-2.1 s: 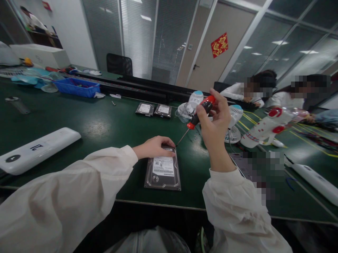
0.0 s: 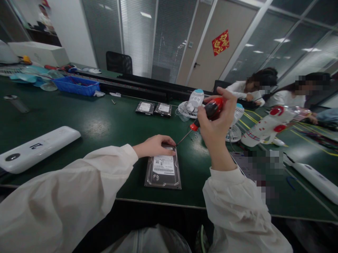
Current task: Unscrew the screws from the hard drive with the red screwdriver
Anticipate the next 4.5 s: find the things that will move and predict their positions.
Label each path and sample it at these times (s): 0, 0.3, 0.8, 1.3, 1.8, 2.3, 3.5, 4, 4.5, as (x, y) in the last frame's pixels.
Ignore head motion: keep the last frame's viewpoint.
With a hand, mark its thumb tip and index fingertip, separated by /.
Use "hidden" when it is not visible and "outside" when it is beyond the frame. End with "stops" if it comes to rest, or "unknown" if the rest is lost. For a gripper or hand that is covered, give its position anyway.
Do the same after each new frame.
right hand: (200, 110)/(215, 93) (200, 109)/(213, 100) (202, 107)/(215, 99) (194, 109)/(209, 96) (196, 112)/(207, 93) (199, 111)/(208, 93) (203, 111)/(211, 93) stops

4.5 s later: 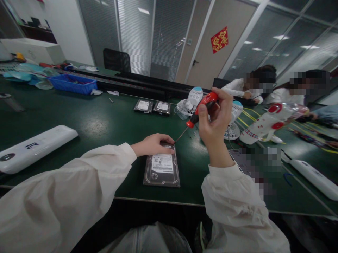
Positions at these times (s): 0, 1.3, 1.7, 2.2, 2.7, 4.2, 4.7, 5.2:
right hand: (201, 108)/(210, 89) (195, 106)/(205, 89) (192, 108)/(204, 86) (194, 105)/(201, 84) (196, 104)/(201, 84) (192, 105)/(203, 86) (196, 105)/(205, 86) (201, 105)/(208, 84)

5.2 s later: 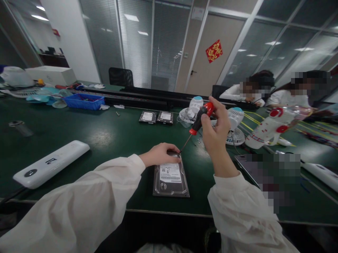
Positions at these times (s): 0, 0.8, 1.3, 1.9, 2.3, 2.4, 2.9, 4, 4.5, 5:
right hand: (203, 116)/(207, 97) (198, 115)/(204, 100) (195, 116)/(203, 98) (200, 116)/(205, 96) (198, 117)/(205, 96) (200, 117)/(205, 95) (199, 117)/(206, 97) (196, 116)/(205, 100) stops

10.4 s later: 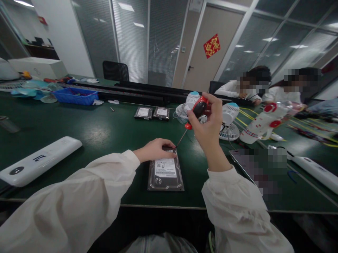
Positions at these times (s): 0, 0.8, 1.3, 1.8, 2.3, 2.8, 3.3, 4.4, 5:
right hand: (191, 113)/(200, 95) (196, 113)/(206, 98) (199, 112)/(206, 94) (200, 111)/(205, 94) (199, 112)/(205, 92) (201, 111)/(206, 92) (200, 111)/(206, 92) (198, 112)/(204, 93) (194, 112)/(203, 92)

